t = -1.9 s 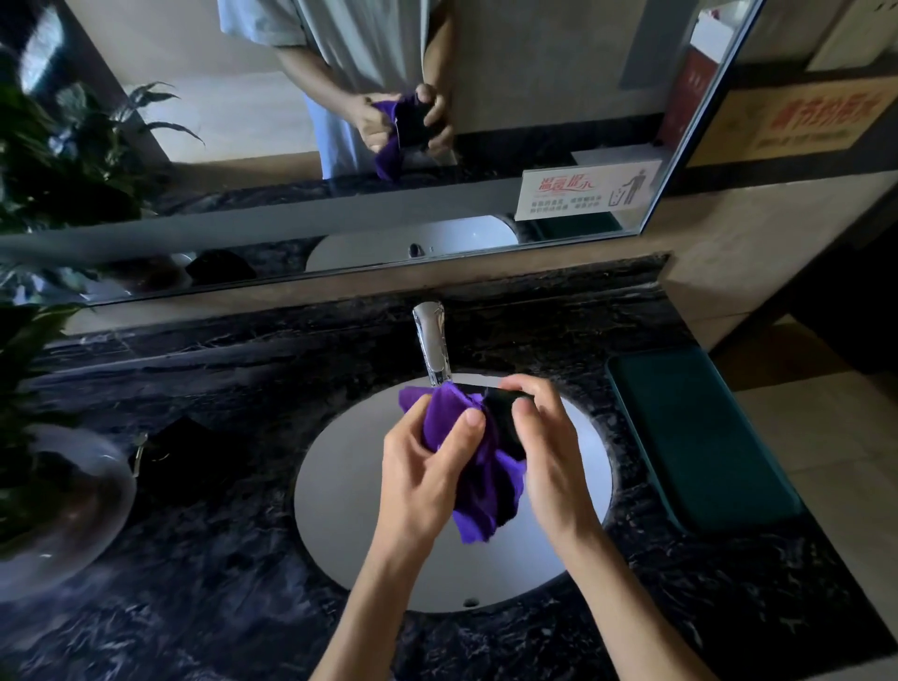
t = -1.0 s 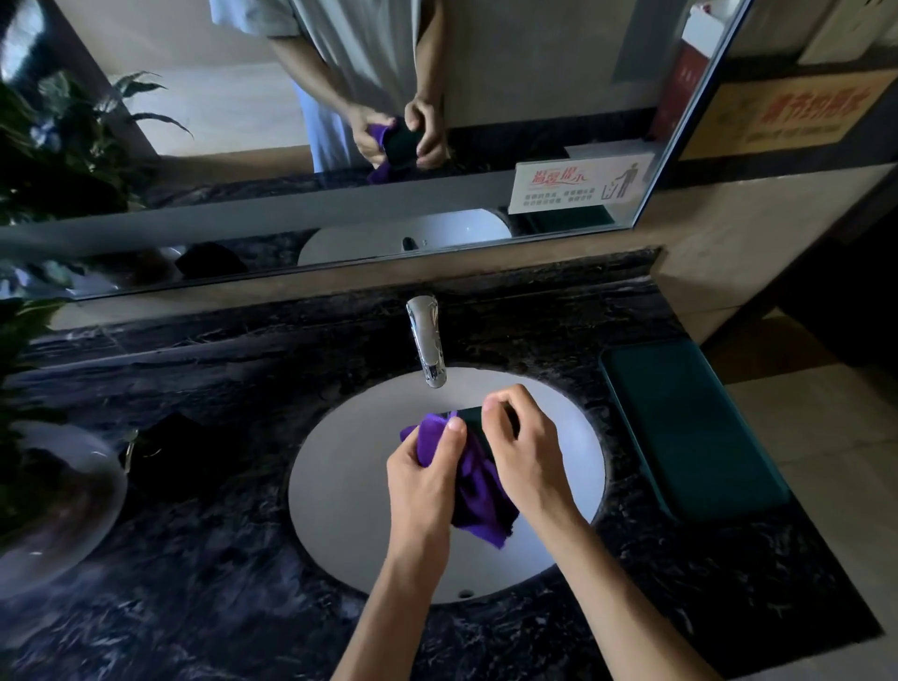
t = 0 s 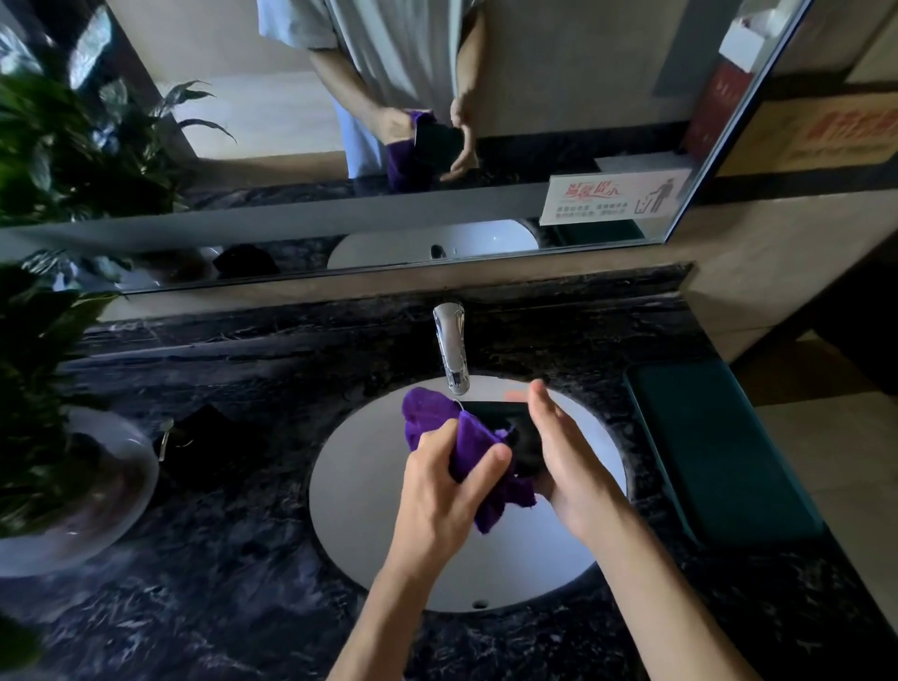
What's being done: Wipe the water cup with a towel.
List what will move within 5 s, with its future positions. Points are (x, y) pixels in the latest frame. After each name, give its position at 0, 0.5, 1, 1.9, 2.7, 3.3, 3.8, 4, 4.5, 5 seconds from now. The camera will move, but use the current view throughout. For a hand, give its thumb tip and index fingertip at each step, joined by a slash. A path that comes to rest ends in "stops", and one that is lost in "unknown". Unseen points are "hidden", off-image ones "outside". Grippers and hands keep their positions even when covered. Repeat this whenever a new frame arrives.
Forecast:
dark green metal cup: (502, 433) (519, 430) (506, 423) (523, 433) (508, 407) (501, 412) (501, 420) stops
purple towel: (467, 452) (489, 477) (488, 470) (498, 475) (484, 441) (491, 454) (489, 456) (482, 461) (483, 455) (478, 450)
left hand: (501, 440)/(484, 466) (509, 440)/(503, 450) (528, 438)/(504, 447) (495, 417)/(495, 454) (502, 420)/(503, 432) (479, 417)/(489, 437) (478, 420)/(484, 447) (460, 408)/(472, 443) (483, 415)/(497, 443) (497, 432)/(489, 456)
right hand: (523, 379)/(494, 389) (519, 419)/(513, 399) (523, 384)/(503, 397) (523, 435)/(520, 405) (538, 377)/(508, 385) (527, 392)/(503, 395) (524, 380)/(499, 419) (509, 435)/(499, 395) (525, 399)/(497, 380) (512, 393)/(491, 399)

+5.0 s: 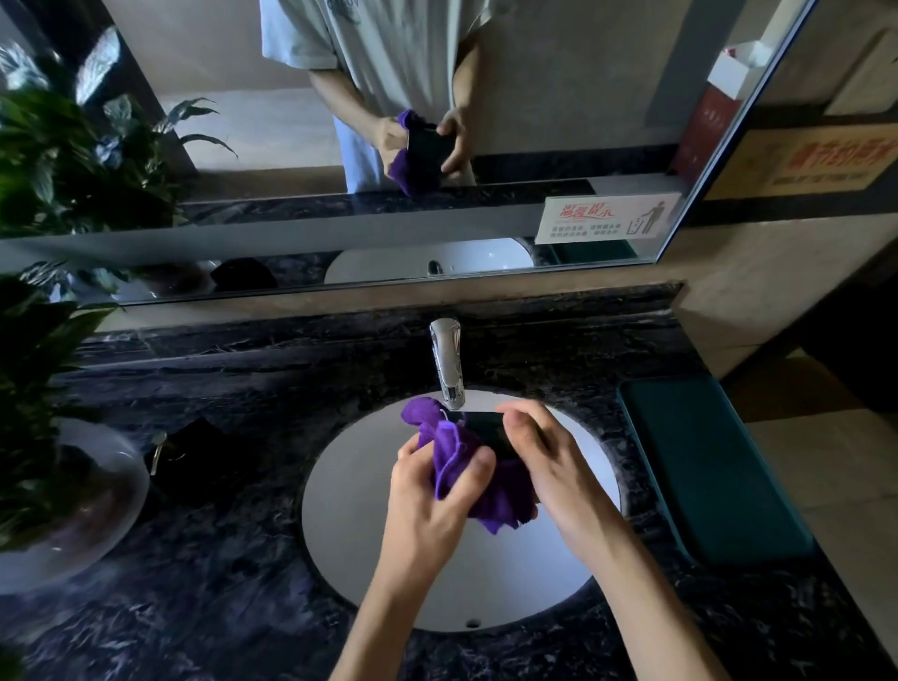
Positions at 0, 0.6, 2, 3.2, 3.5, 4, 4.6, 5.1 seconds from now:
dark green metal cup: (490, 437) (526, 438) (496, 443) (456, 453) (440, 438) (454, 458) (436, 433) (476, 478)
purple towel: (474, 466) (432, 457) (468, 528) (526, 466) (528, 451) (498, 487) (491, 516) (525, 503)
left hand: (493, 448)/(484, 472) (376, 406)/(415, 405) (469, 442)/(494, 434) (492, 467)/(458, 413) (487, 452)/(429, 403) (454, 420)/(461, 432) (481, 448)/(431, 398) (507, 466)/(487, 417)
right hand: (508, 409)/(487, 415) (565, 424)/(521, 425) (497, 442)/(510, 397) (521, 451)/(498, 433) (527, 429)/(521, 409) (499, 454)/(481, 408) (541, 454)/(473, 452) (535, 435)/(487, 437)

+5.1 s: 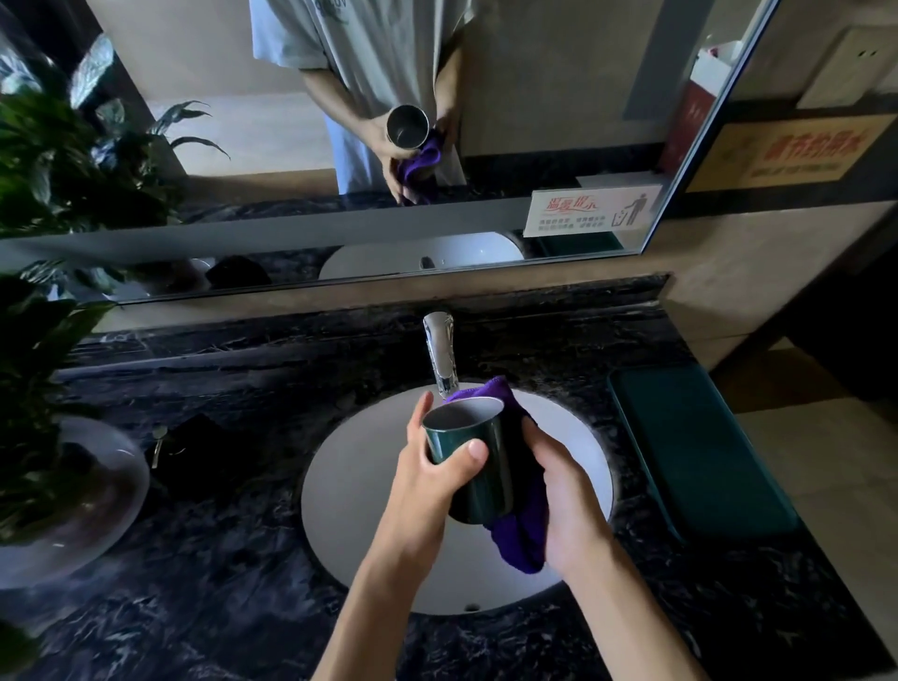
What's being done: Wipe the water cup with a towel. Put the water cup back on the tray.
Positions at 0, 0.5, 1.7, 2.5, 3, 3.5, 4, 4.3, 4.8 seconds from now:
dark green metal cup: (470, 456) (434, 441) (485, 514) (537, 638) (526, 644) (542, 643) (552, 620) (551, 594) (586, 547)
purple towel: (518, 480) (515, 473) (582, 513) (683, 598) (626, 624) (627, 631) (634, 653) stops
left hand: (498, 441)/(480, 400) (441, 413)/(458, 407) (500, 500)/(492, 464) (564, 623)/(528, 573) (551, 625)/(505, 580) (573, 632)/(529, 586) (623, 654)/(522, 559) (627, 628)/(528, 543) (619, 583)/(575, 511)
right hand: (526, 415)/(480, 419) (554, 420)/(494, 413) (617, 473)/(590, 476) (691, 565)/(672, 559) outside/(610, 654) (600, 669)/(589, 608) (600, 668)/(591, 609) (617, 581)/(588, 541) (576, 589)/(594, 497)

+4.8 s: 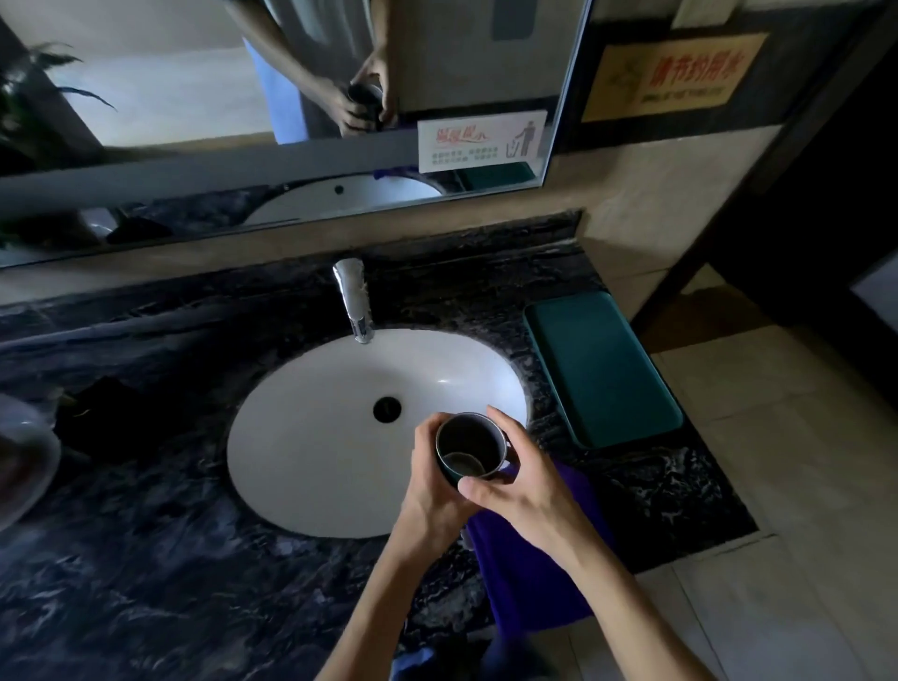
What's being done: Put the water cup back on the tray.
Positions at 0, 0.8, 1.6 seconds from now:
dark green metal cup: (471, 451) (631, 357) (617, 349)
left hand: (502, 478)/(461, 420) (549, 462)/(503, 428) (548, 461)/(505, 426)
right hand: (458, 485)/(484, 409) (609, 374)/(640, 340) (599, 366)/(631, 327)

